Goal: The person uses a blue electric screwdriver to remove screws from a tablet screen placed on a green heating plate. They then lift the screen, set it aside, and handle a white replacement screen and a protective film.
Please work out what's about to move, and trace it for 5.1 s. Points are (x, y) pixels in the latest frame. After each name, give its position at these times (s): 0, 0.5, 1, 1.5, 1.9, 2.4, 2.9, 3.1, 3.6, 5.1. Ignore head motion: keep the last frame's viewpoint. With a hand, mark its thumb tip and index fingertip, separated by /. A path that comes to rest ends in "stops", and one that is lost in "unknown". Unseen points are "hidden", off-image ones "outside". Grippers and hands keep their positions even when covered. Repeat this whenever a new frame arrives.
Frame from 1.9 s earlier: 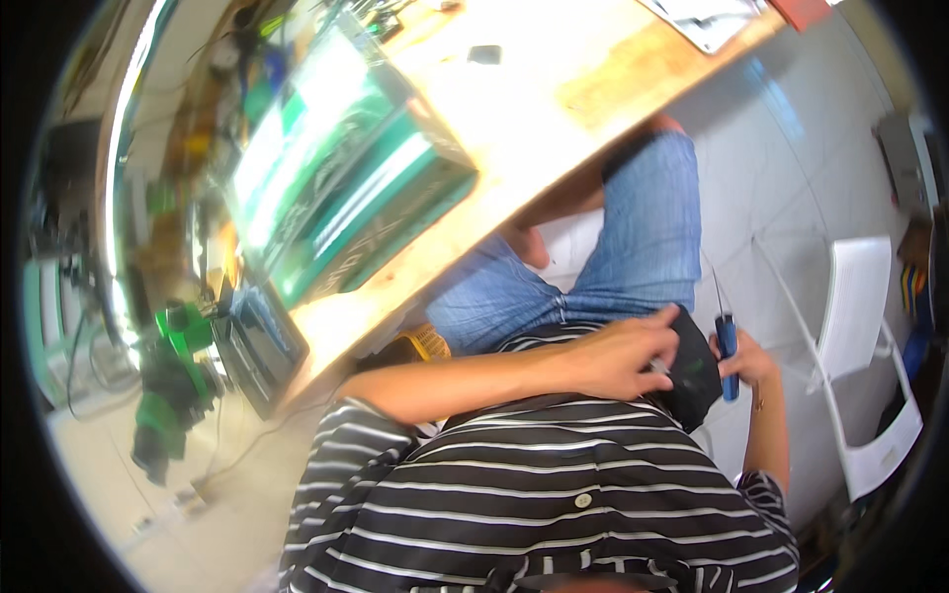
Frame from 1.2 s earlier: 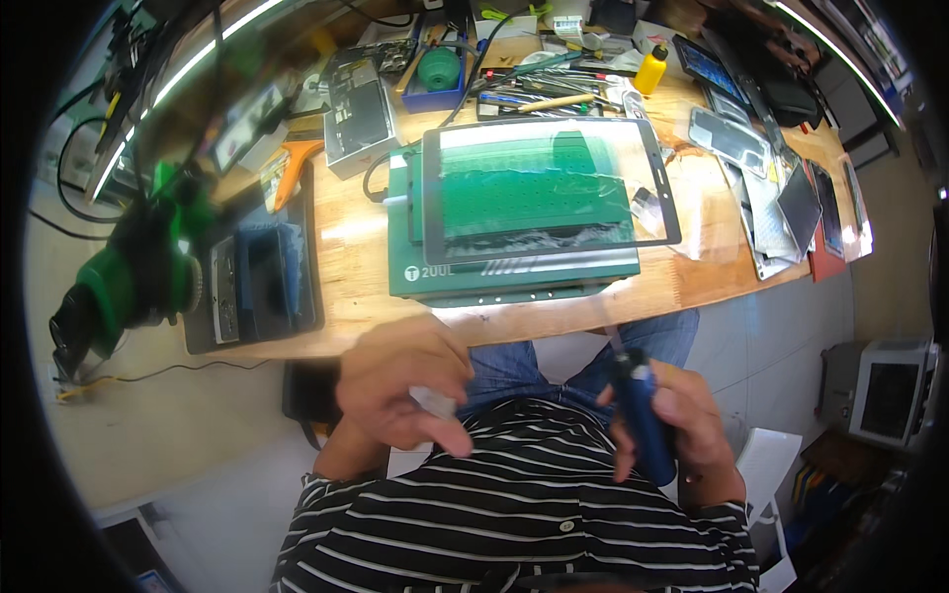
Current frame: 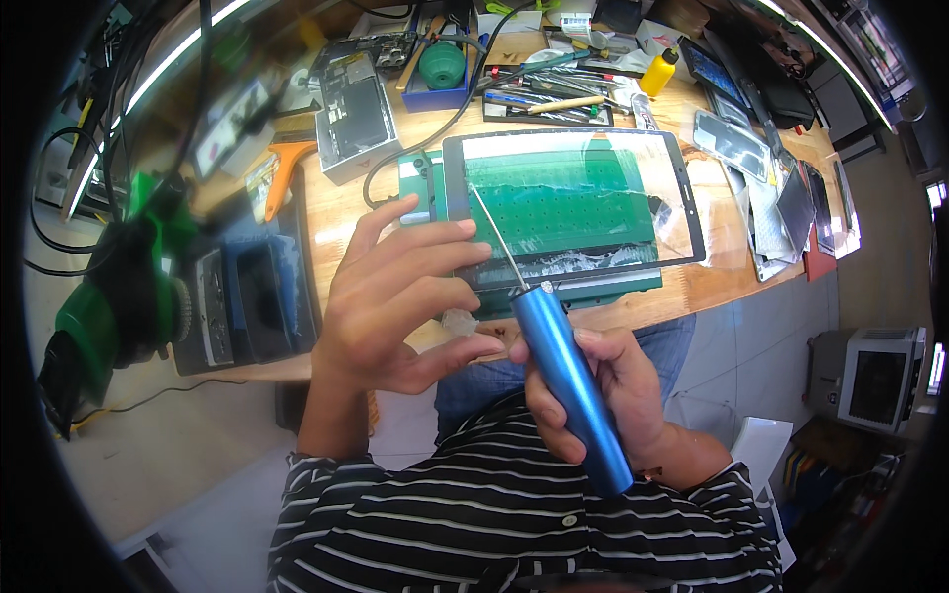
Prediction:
blue electric rotary tool: (569, 382) (615, 370) (616, 373) (627, 370) (635, 370) (648, 370) (658, 369) (661, 369) (670, 371) (686, 396)
small translucent wad of adhesive: (458, 320) (450, 262) (512, 284) (530, 185) (545, 191) (577, 201) (583, 203) (589, 203) (602, 206) (630, 178)
left hand: (504, 348)/(462, 304) (481, 297)/(461, 241) (526, 314)/(522, 267) (538, 290)/(541, 167) (531, 209)/(552, 168) (564, 223)/(589, 182) (567, 228)/(598, 183) (571, 228)/(603, 183) (587, 235)/(617, 186) (606, 229)/(635, 175)
right hand: (585, 326)/(511, 348) (632, 312)/(558, 331) (633, 317)/(563, 335) (644, 315)/(578, 331) (653, 316)/(592, 329) (666, 317)/(611, 328) (676, 317)/(622, 325) (680, 317)/(628, 321) (688, 320)/(641, 323) (708, 347)/(650, 363)

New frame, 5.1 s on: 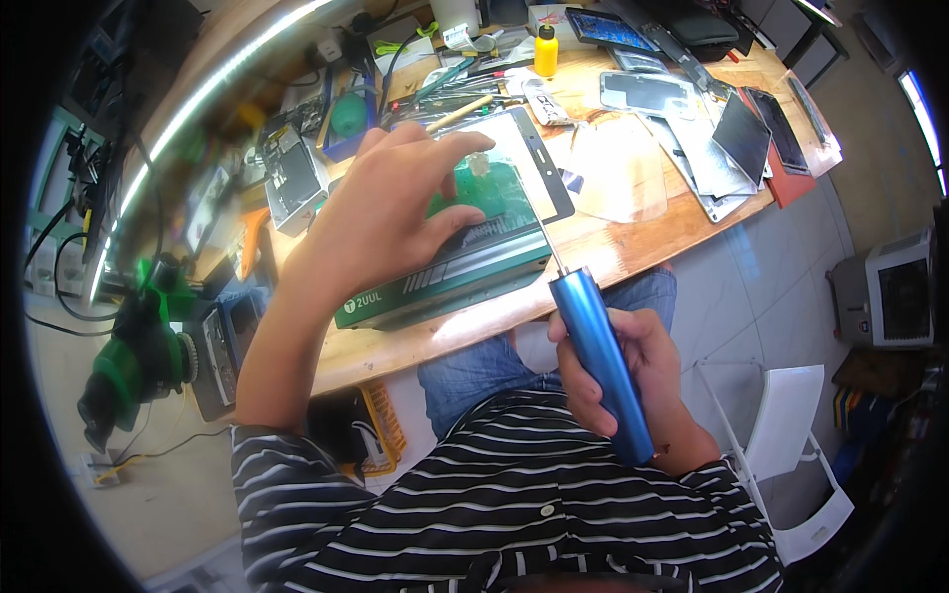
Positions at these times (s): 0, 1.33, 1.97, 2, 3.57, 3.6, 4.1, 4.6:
blue electric rotary tool: (601, 360) (545, 217) (544, 207) (548, 209) (532, 280) (529, 277) (549, 241) (583, 113)
tablet front glass with dark bezel: (452, 190) (457, 190) (446, 196) (447, 200) (285, 227) (287, 226) (303, 208) (344, 173)
green silicone mat: (463, 196) (463, 196) (463, 196) (463, 196) (423, 219) (423, 217) (421, 240) (403, 209)
small translucent wad of adhesive: (479, 165) (414, 211) (396, 220) (394, 223) hidden hidden (215, 140) (292, 65)
left hand: (472, 216)/(482, 160) (421, 265)/(430, 184) (419, 278)/(400, 189) (417, 283)/(395, 196) (224, 258)/(212, 223) (223, 257)/(213, 221) (216, 168)/(218, 120) (300, 103)/(312, 44)
right hand: (617, 304)/(548, 332) (528, 176)/(520, 177) (522, 162)/(515, 165) (526, 164)/(519, 166) (482, 278)/(515, 249) (478, 274)/(511, 247) (500, 247)/(508, 205) (516, 80)/(538, 87)

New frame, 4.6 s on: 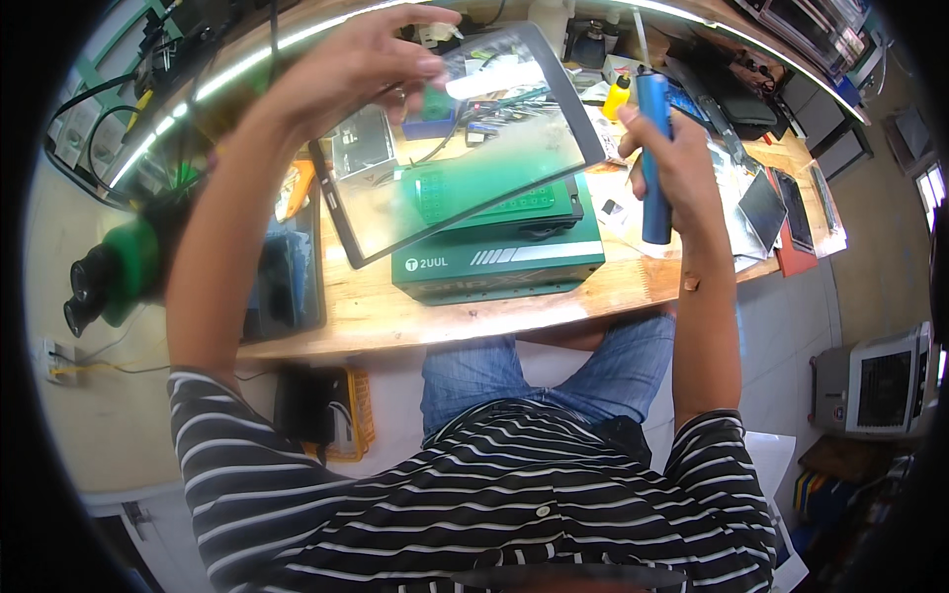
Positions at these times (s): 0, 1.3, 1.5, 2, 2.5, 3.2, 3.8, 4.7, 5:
blue electric rotary tool: (655, 154) (709, 168) (667, 159) (620, 158) (615, 169) (670, 188) (762, 234) (631, 145) (643, 152)
tablet front glass with dark bezel: (452, 141) (573, 143) (527, 155) (505, 170) (492, 172) (550, 136) (696, 141) (506, 168) (514, 171)
small translucent wad of adhesive: (440, 31) (391, 147) (365, 135) (413, 171) (394, 178) (428, 161) (458, 147) (377, 137) (388, 135)
left hand: (447, 65)/(454, 22) (425, 209)/(395, 126) (397, 193)/(371, 120) (412, 216)/(406, 150) (407, 222)/(393, 156) (425, 176)/(407, 108) (446, 206)/(460, 124) (410, 177)/(384, 127) (418, 179)/(393, 122)
right hand: (616, 113)/(622, 125) (682, 149)/(686, 123) (636, 150)/(639, 122) (578, 151)/(592, 139) (575, 159)/(587, 146) (661, 161)/(653, 145) (757, 212)/(760, 192) (596, 139)/(603, 123) (608, 143)/(613, 128)

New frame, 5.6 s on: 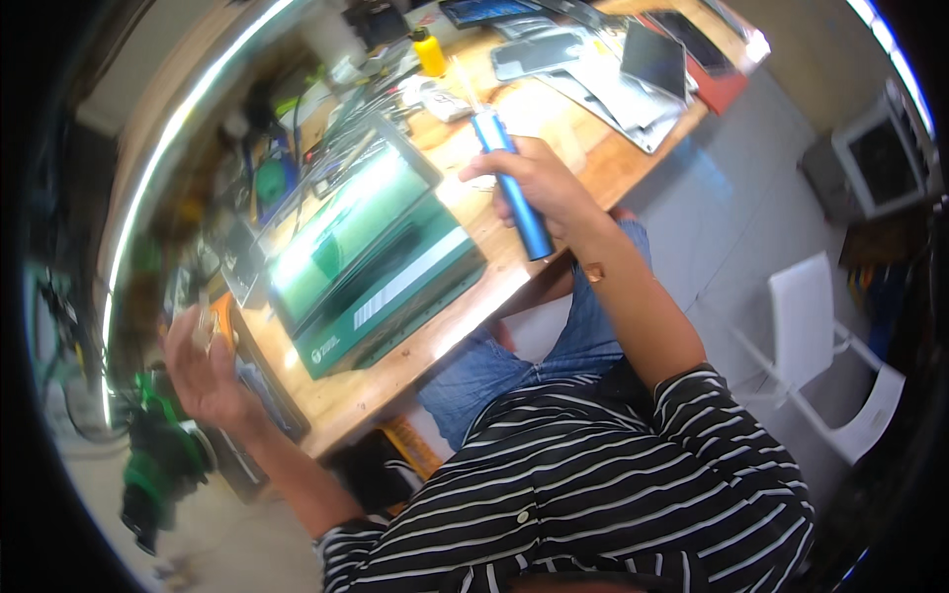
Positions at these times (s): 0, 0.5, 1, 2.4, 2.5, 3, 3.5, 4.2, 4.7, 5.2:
blue electric rotary tool: (512, 182) (462, 194) (552, 165) (442, 401) (442, 409) (444, 408) (450, 401) (461, 394) (474, 390) (483, 383)
small translucent wad of adhesive: (203, 332) (207, 446) (251, 454) (367, 398) (367, 398) (367, 394) (368, 387) (377, 377) (386, 370) (396, 359)
left hand: (217, 334)/(186, 315) (194, 452)/(208, 427) (264, 457)/(243, 431) (400, 394)/(355, 379) (399, 393)/(354, 377) (400, 392)/(354, 373) (408, 389)/(356, 363) (418, 383)/(364, 351) (428, 381)/(376, 343) (437, 376)/(387, 334)
right hand: (473, 155)/(472, 167) (428, 140)/(430, 184) (540, 112)/(508, 141) (415, 364)/(409, 387) (414, 366)/(409, 390) (410, 367)/(413, 391) (421, 358)/(406, 384) (434, 347)/(415, 379) (446, 341)/(425, 375) (459, 334)/(433, 369)

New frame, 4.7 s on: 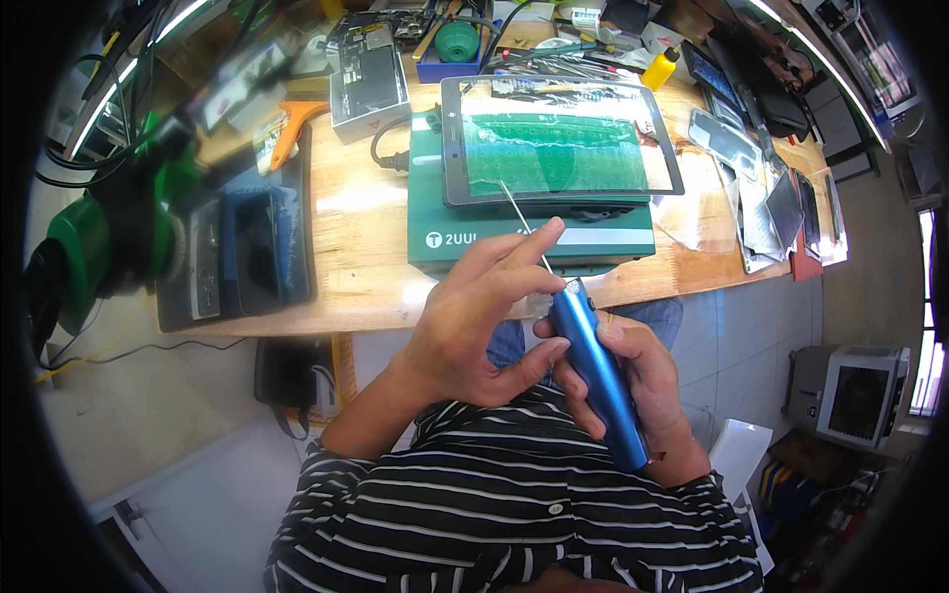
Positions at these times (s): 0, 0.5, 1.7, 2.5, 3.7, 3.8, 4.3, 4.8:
blue electric rotary tool: (598, 371) (608, 369) (645, 470) (592, 336) (595, 332) (595, 333) (600, 340) (607, 342)
small translucent wad of adhesive: (532, 305) (551, 302) hidden (500, 289) (541, 313) (541, 314) (549, 317) (559, 320)
left hand: (556, 339)/(563, 277) (567, 339)/(580, 277) (458, 463)/(430, 448) (499, 343)/(488, 299) (545, 328)/(558, 266) (546, 328)/(560, 267) (550, 330)/(572, 271) (556, 334)/(582, 274)
right hand: (610, 315)/(541, 330) (623, 316)/(552, 329) (652, 476)/(609, 459) (591, 284)/(541, 321) (599, 279)/(543, 316) (600, 280)/(543, 316) (606, 286)/(547, 317) (613, 292)/(555, 322)

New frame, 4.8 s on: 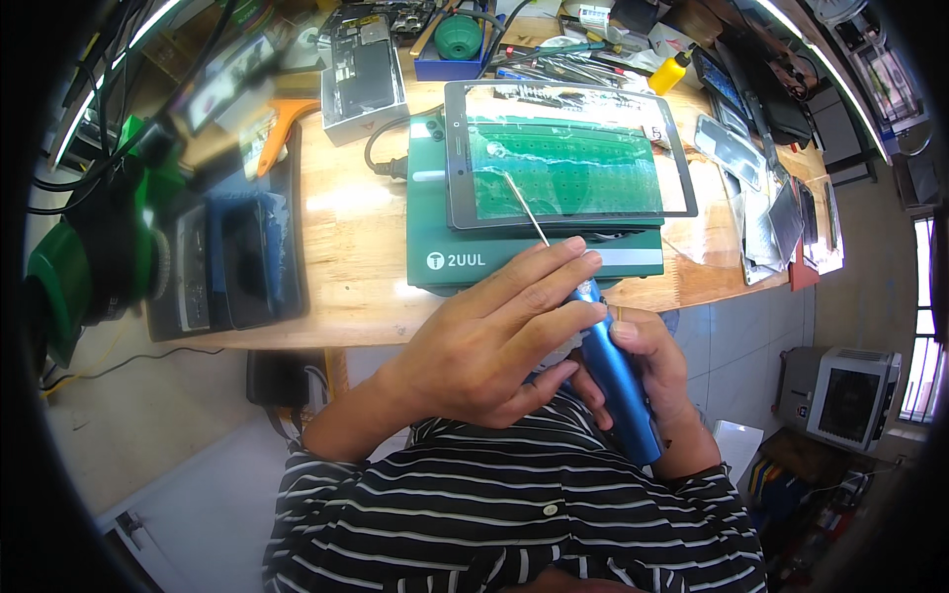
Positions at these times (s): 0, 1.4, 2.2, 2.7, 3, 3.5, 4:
blue electric rotary tool: (614, 366) (640, 379) (654, 378) (680, 448) (656, 481) (728, 463) (581, 359)
small translucent wad of adhesive: (568, 347) hidden (623, 354) hidden hidden hidden hidden
right hand: (622, 317)/(561, 343) (652, 329)/(602, 362) (668, 331)/(615, 357) (666, 451)/(638, 440) (637, 507)/(619, 480) (712, 484)/(667, 466) (589, 304)/(525, 329)

